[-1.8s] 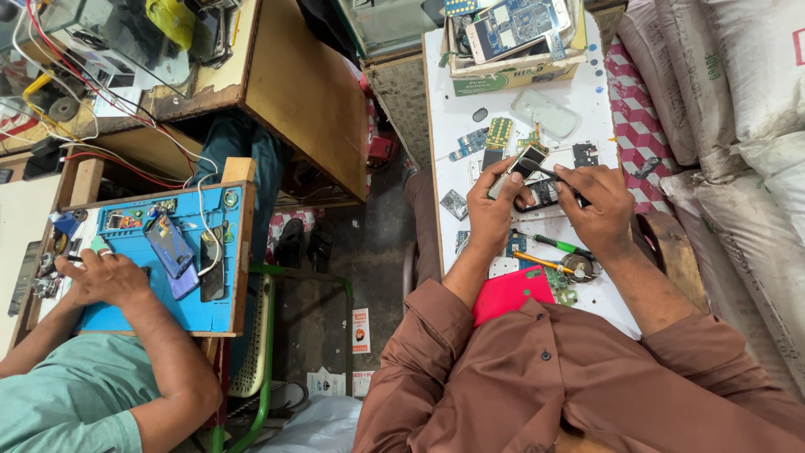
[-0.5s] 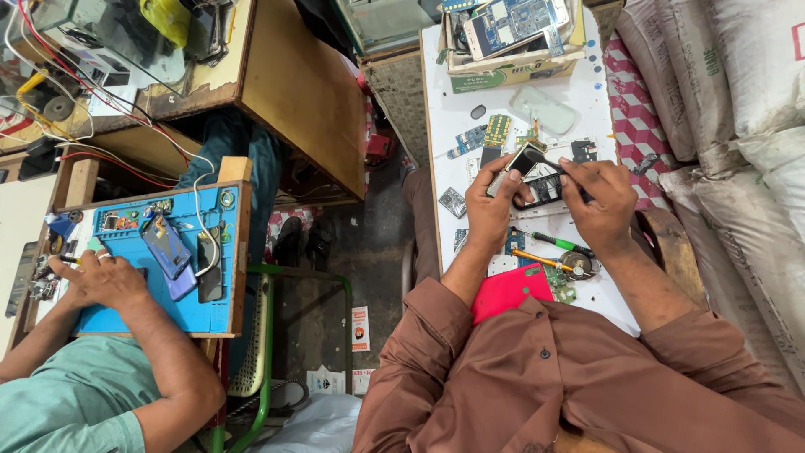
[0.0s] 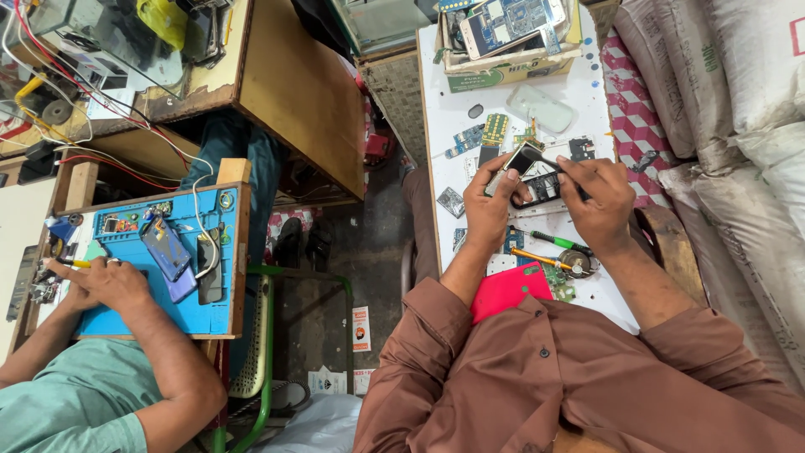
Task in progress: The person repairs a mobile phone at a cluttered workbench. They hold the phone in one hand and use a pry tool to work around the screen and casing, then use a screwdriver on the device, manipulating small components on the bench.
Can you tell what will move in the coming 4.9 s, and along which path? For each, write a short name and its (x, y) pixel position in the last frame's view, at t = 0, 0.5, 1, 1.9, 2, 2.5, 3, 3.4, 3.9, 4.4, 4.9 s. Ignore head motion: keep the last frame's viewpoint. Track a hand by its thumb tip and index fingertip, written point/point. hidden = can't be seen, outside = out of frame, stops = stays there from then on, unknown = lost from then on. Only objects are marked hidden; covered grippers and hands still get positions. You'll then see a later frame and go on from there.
black cleaning brush: (565, 175) (560, 174) (547, 178) (552, 178) (554, 177) (547, 176) (550, 176) (549, 176) (554, 176) (552, 176) (561, 176)

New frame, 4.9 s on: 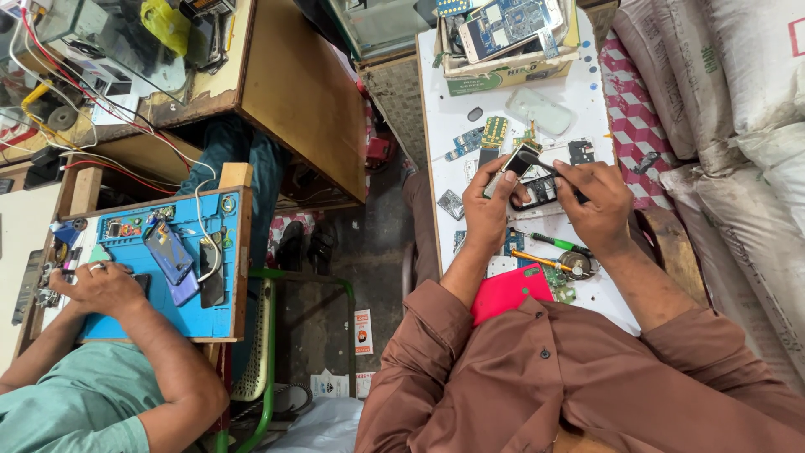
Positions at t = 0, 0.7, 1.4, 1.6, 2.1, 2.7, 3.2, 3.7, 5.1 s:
black cleaning brush: (561, 177) (547, 177) (561, 174) (553, 176) (553, 176) (560, 175) (557, 173) (544, 177) (543, 178)

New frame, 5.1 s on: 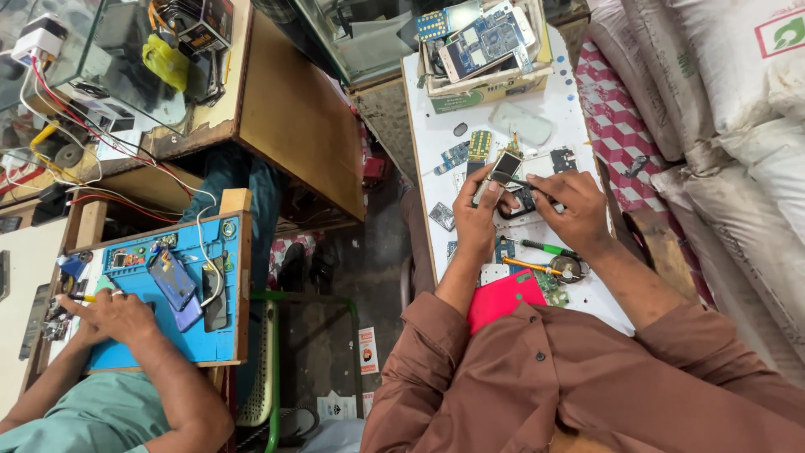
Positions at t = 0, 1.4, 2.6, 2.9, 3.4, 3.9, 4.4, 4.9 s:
phone circuit board with small screen: (498, 177) (503, 177) (503, 178) (504, 181) (501, 181) (501, 181) (510, 186) (511, 192)
black cleaning brush: (527, 185) (537, 187) (542, 185) (540, 187) (547, 185) (546, 184) (535, 191) (534, 196)
left hand: (495, 182)/(498, 166) (491, 183)/(500, 167) (496, 185)/(502, 169) (504, 187)/(504, 171) (502, 186)/(502, 171) (503, 187)/(502, 170) (514, 195)/(510, 176) (513, 199)/(506, 179)

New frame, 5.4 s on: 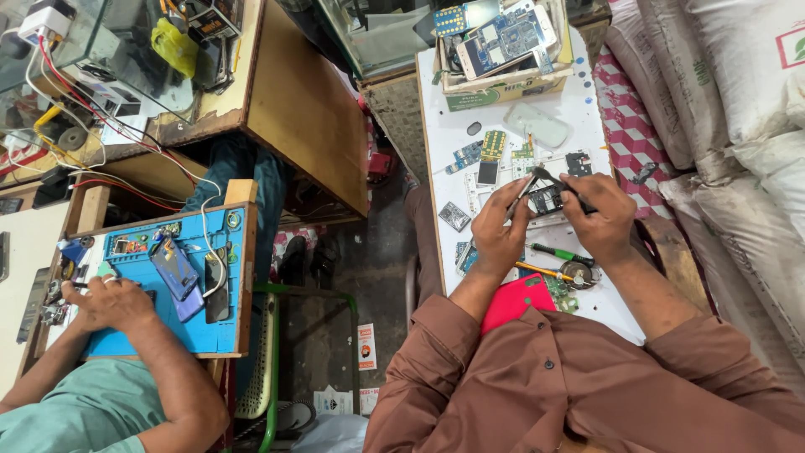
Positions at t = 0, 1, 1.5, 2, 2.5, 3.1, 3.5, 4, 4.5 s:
phone circuit board with small screen: (519, 196) (518, 192) (517, 192) (514, 191) (514, 187) (517, 189) (516, 190) (515, 188) (501, 188)
black cleaning brush: (565, 187) (549, 194) (558, 190) (559, 185) (536, 199) (536, 201) (560, 181) (540, 197) (549, 189)
left hand: (525, 198)/(522, 180) (520, 197)/(515, 179) (518, 196)/(514, 179) (516, 193)/(513, 178) (513, 193)/(499, 175) (518, 196)/(503, 176) (517, 195)/(506, 178) (515, 193)/(510, 173) (500, 192)/(495, 170)

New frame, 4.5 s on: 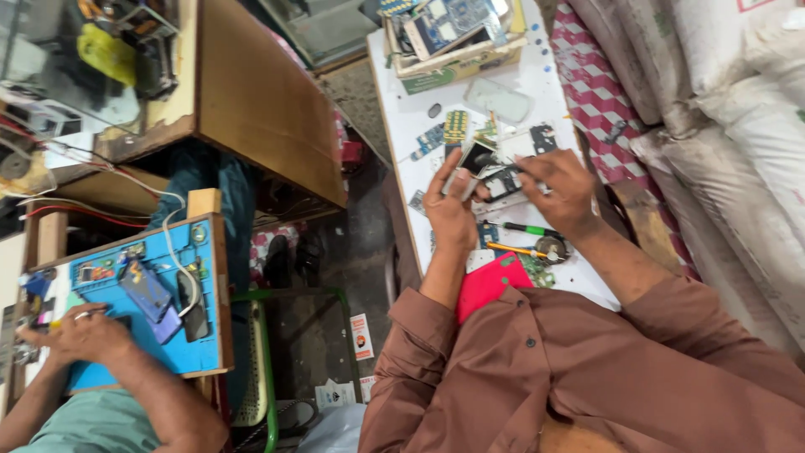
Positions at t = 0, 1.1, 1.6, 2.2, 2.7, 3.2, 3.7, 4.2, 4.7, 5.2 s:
phone circuit board with small screen: (468, 167) (469, 173) (471, 176) (469, 175) (468, 171) (457, 164) (440, 163) (432, 166) stops
black cleaning brush: (514, 165) (517, 163) (507, 164) (509, 165) (504, 171) (487, 181) (480, 188) (477, 187) (478, 186) (486, 180)
left hand: (467, 172)/(460, 149) (466, 177)/(463, 162) (470, 181)/(466, 168) (470, 180)/(466, 166) (468, 178)/(465, 159) (444, 177)/(450, 152) (422, 178)/(435, 147) stops
right hand: (517, 178)/(518, 161) (515, 174)/(515, 158) (509, 175)/(507, 159) (505, 176)/(505, 158) (502, 180)/(499, 163) (493, 188)/(490, 173) stops

